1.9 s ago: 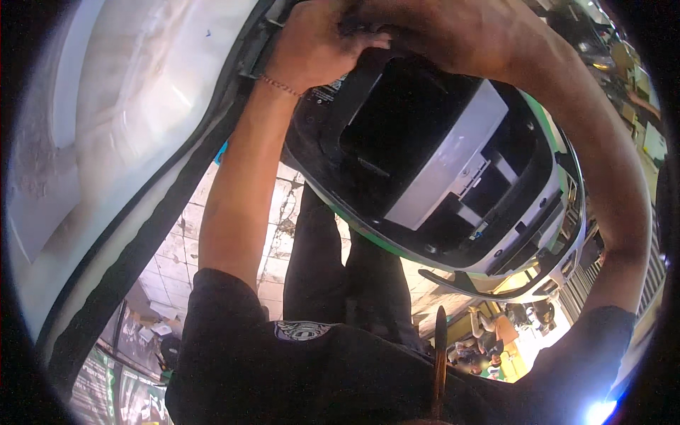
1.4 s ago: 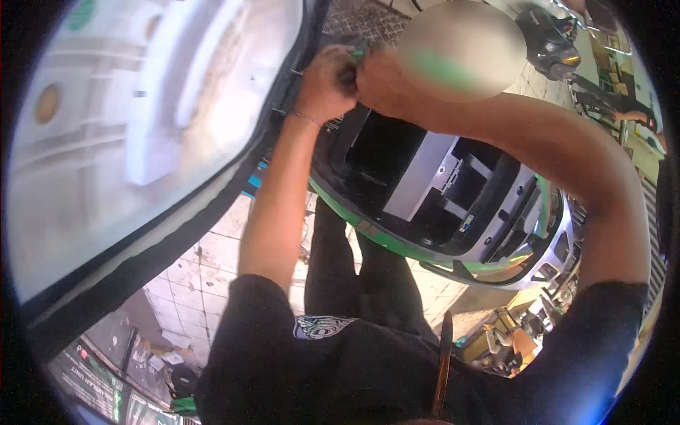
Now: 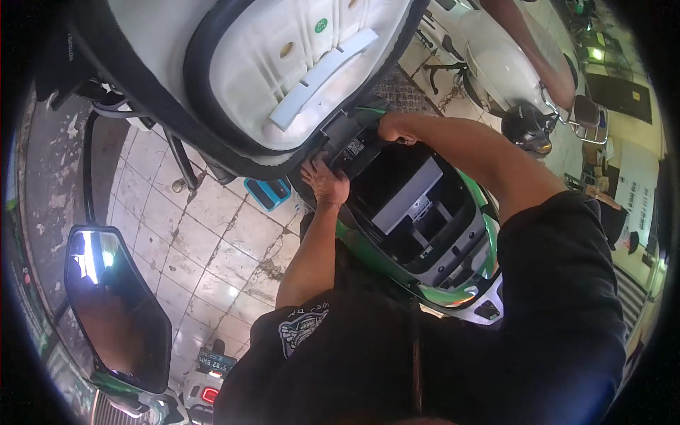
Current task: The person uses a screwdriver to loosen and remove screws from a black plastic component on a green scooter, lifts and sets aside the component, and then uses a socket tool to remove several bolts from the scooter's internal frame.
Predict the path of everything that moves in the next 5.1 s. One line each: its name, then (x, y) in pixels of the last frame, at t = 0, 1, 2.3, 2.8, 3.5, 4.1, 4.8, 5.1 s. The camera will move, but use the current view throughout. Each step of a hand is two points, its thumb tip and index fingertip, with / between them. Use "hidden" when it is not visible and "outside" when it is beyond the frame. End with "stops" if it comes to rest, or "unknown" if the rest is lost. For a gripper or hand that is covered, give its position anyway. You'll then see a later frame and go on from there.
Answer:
metal socket tool: hidden (349, 185) (351, 184) (329, 175) (341, 172) (348, 174) (349, 174) (351, 170)
left hand: (338, 172)/(323, 152) (331, 177)/(315, 158) (354, 184)/(350, 169) (350, 172)/(346, 167) (339, 169)/(340, 164) (351, 171)/(350, 161) stops
right hand: (400, 143)/(399, 140) (358, 199)/(355, 190) (346, 170)/(339, 174) (350, 186)/(354, 182) (351, 177)/(354, 170) (355, 179)/(361, 173) (356, 179)/(358, 171) (352, 171)/(355, 166)

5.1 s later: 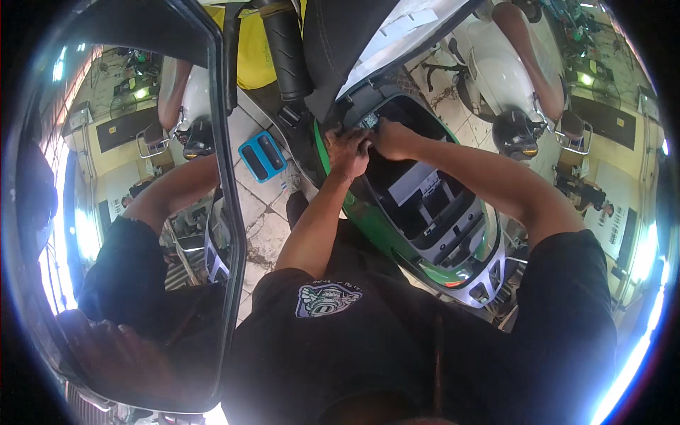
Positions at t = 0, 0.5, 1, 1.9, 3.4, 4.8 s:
left hand: (368, 141)/(369, 134) (365, 142)/(369, 134) (364, 143)/(367, 137) (363, 144)/(366, 135) (361, 145)/(360, 129) (370, 146)/(351, 124)
right hand: (370, 140)/(371, 137) (372, 139)/(376, 129) (370, 145)/(376, 136) (374, 149)/(376, 142) (375, 151)/(379, 148) (373, 152)/(375, 154)

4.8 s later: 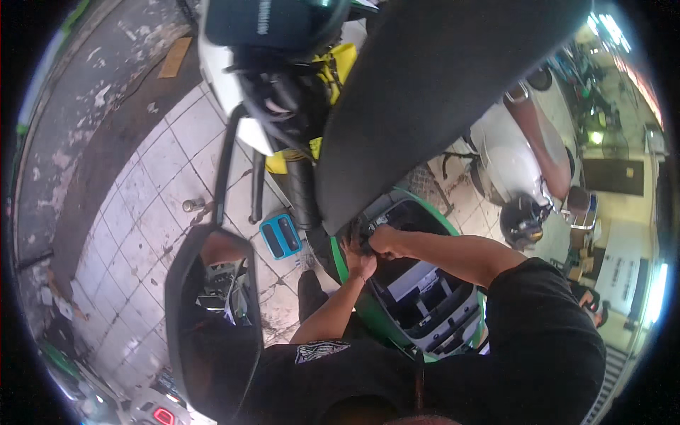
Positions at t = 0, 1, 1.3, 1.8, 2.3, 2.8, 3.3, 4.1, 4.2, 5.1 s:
metal socket tool: (367, 243) (406, 221) (405, 221) (406, 218) (403, 212) (399, 205) (396, 199) (374, 237) (371, 236) (376, 240)
left hand: (374, 243)/(359, 222) (360, 249)/(352, 218) (360, 248)/(353, 218) (360, 247)/(353, 217) (374, 248)/(378, 220) (431, 219)/(424, 212) (407, 202)/(403, 205) (388, 231)/(379, 238) (384, 230)/(377, 236) (376, 226)/(368, 239)
right hand: (377, 248)/(378, 250) (407, 224)/(413, 226) (408, 224)/(411, 225) (407, 228)/(408, 225) (403, 210)/(405, 210) (427, 191)/(434, 191) (446, 198)/(445, 193) stops

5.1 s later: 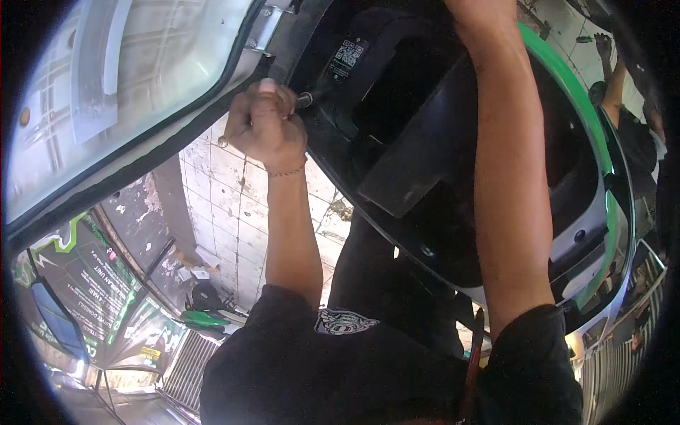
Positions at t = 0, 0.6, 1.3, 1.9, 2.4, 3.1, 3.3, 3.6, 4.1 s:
metal socket tool: (289, 105) (303, 92) (606, 337) (603, 336) (602, 335) (535, 351) (535, 351) (533, 342) hidden
left hand: (261, 84)/(268, 113) (291, 88)/(279, 109) unknown
right hand: outside outside (550, 373)/(551, 371) (550, 361)/(551, 359) (550, 361)/(552, 359) (546, 357)/(549, 358) (546, 357)/(549, 358) (545, 358)/(548, 360) (491, 327)/(529, 324)

